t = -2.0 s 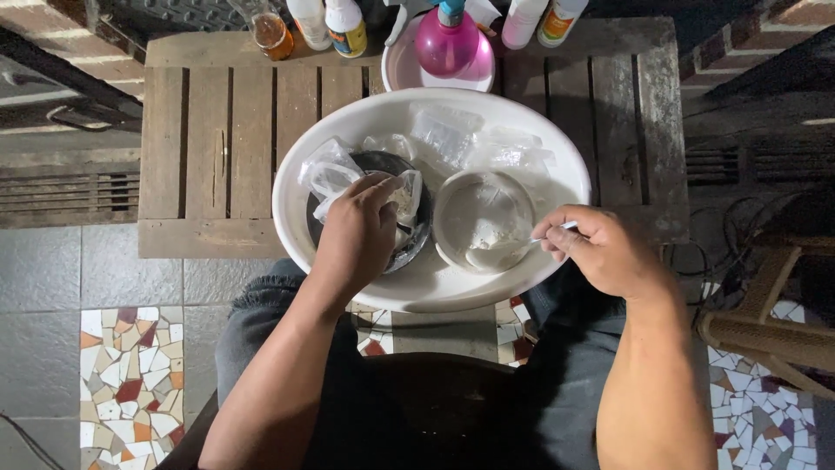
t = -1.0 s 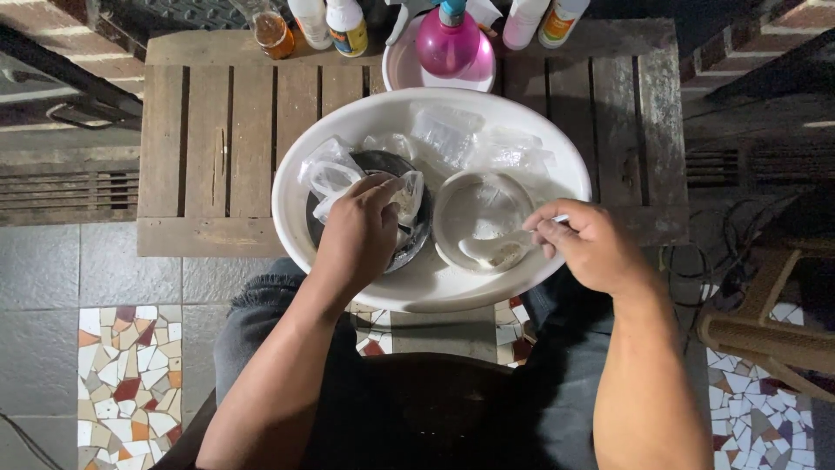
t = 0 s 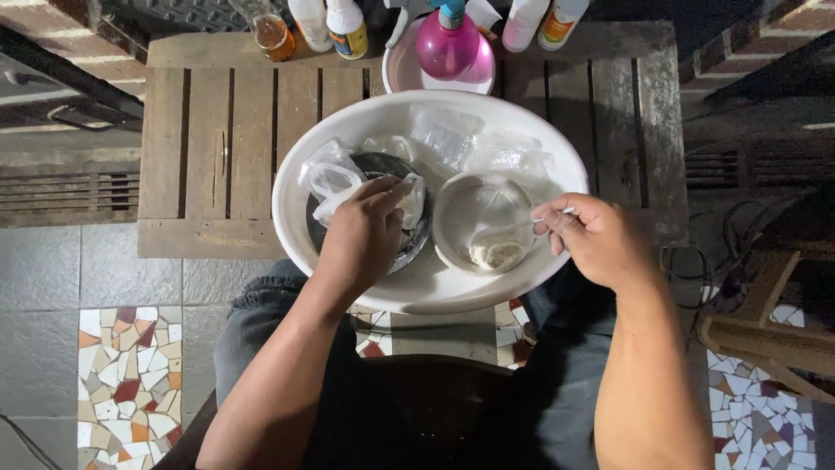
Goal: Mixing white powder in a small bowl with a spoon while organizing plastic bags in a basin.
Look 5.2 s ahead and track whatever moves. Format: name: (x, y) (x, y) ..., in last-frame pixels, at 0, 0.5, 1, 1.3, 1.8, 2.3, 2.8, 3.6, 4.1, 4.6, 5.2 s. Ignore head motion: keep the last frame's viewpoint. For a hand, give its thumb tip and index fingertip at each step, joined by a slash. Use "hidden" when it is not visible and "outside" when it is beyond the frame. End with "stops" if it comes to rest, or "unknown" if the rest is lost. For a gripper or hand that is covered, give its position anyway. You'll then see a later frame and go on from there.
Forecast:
white plastic spoon: (519, 226) (548, 214) (522, 229) (523, 229) (519, 234) (515, 233) (545, 215) (518, 212) (526, 204) (500, 193) (430, 217)
right hand: (544, 212)/(536, 220) (582, 198)/(573, 208) (534, 230)/(532, 228) (540, 229)/(538, 234) (541, 236)/(539, 247) (532, 236)/(533, 245) (572, 199)/(569, 214) (540, 186)/(531, 207) (558, 180)/(541, 190) (547, 164)/(538, 175) (448, 224)/(433, 225)

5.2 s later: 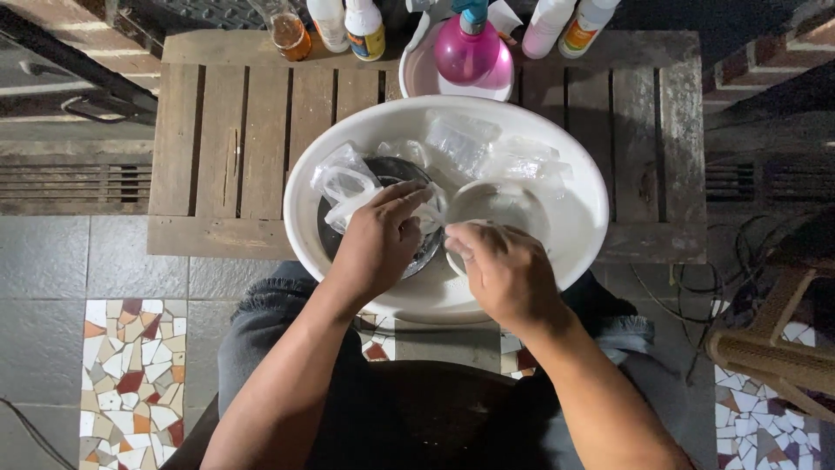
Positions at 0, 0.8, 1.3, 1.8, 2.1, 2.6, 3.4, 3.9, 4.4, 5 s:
white plastic spoon: (444, 227) (547, 217) (519, 227) (520, 230) (518, 231) (530, 220) (467, 214) (534, 213) (508, 223) (537, 228)
right hand: (462, 235)/(447, 236) (579, 204)/(563, 212) (540, 205)/(534, 217) (539, 204)/(534, 222) (536, 202)/(530, 230) (565, 192)/(549, 202) (489, 210)/(476, 214) (569, 199)/(560, 208) (529, 215)/(526, 219) (558, 209)/(555, 216)

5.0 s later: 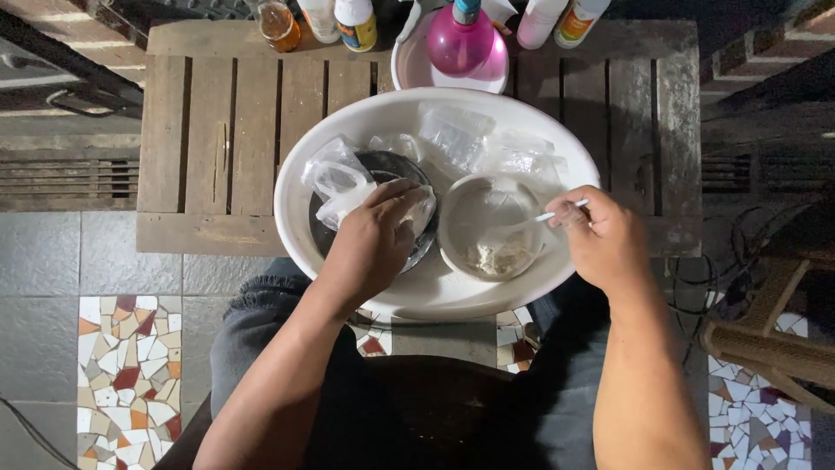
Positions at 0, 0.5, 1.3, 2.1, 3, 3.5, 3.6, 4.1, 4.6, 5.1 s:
white plastic spoon: (532, 222) (553, 212) (543, 217) (521, 216) (515, 221) (520, 204) (504, 204) (493, 213) (501, 214) (497, 225)
left hand: (402, 228)/(421, 195) (411, 222)/(417, 189) (411, 225)/(418, 189) (415, 231)/(427, 191) (420, 234)/(436, 194) (427, 242)/(439, 199) (427, 242)/(438, 200) (419, 226)/(431, 187) (404, 212)/(409, 181) (405, 214)/(410, 183)
right hand: (553, 202)/(551, 209) (584, 191)/(580, 200) (564, 195)/(561, 209) (540, 196)/(538, 210) (542, 196)/(538, 211) (570, 180)/(558, 189) (547, 182)/(536, 194) (531, 214)/(523, 214) (520, 217)/(513, 224) (509, 230)/(504, 225)

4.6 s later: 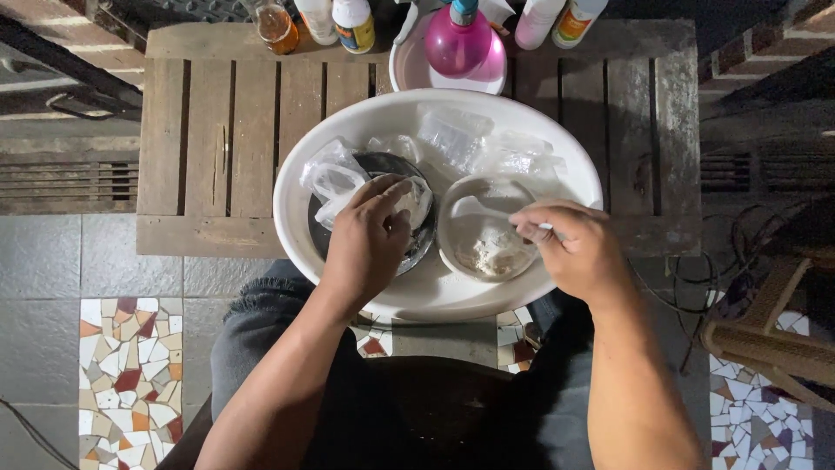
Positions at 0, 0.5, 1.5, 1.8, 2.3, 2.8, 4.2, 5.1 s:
white plastic spoon: (500, 215) (496, 226) (531, 212) (535, 216) (519, 221) (526, 215) (520, 208) (504, 237)
right hand: (518, 218)/(512, 225) (507, 231)/(502, 226) (536, 211)/(541, 208) (535, 216)/(543, 213) (519, 219)/(527, 217) (527, 220)/(533, 219) (517, 217)/(523, 215) (498, 236)/(500, 233)

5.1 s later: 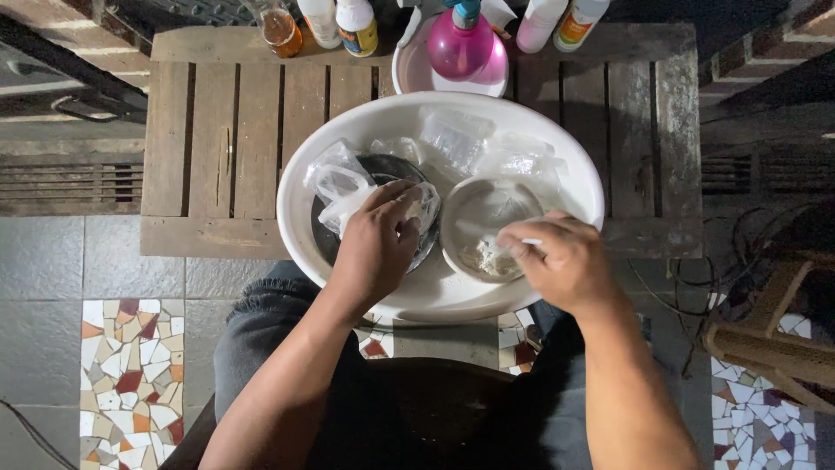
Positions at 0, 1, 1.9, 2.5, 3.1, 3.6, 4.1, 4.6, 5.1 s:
white plastic spoon: (506, 239) (488, 232) (483, 248) (504, 234) (502, 243) (499, 261) (500, 233) (502, 241) (527, 213)
left hand: (413, 220)/(418, 189) (420, 221)/(428, 200) (438, 220)/(434, 220) (437, 222)/(432, 219) (439, 224)/(434, 212) (432, 230)/(439, 217) (436, 228)/(439, 221) stops
right hand: (500, 238)/(502, 235) (491, 243)/(483, 243) (494, 256)/(489, 262) (521, 241)/(506, 244) (512, 257)/(506, 257) (499, 263)/(494, 267) (506, 246)/(498, 247) (510, 252)/(497, 253) (528, 228)/(526, 223)

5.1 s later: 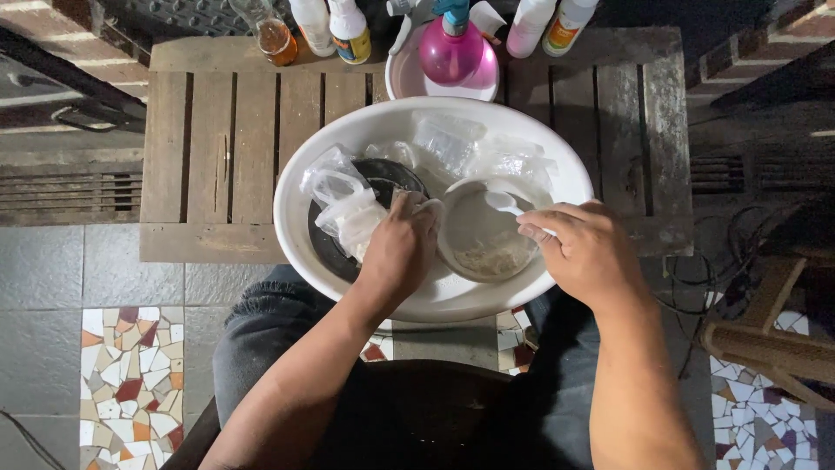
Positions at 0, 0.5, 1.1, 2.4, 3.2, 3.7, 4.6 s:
white plastic spoon: (519, 213) (527, 240) (523, 236) (502, 245) (495, 248) stops
right hand: (521, 228)/(519, 223) (530, 236)/(535, 236) (525, 238)/(531, 235) (504, 245)/(504, 247) (492, 251)/(492, 251) (488, 257)/(487, 259) (494, 245)/(492, 248)

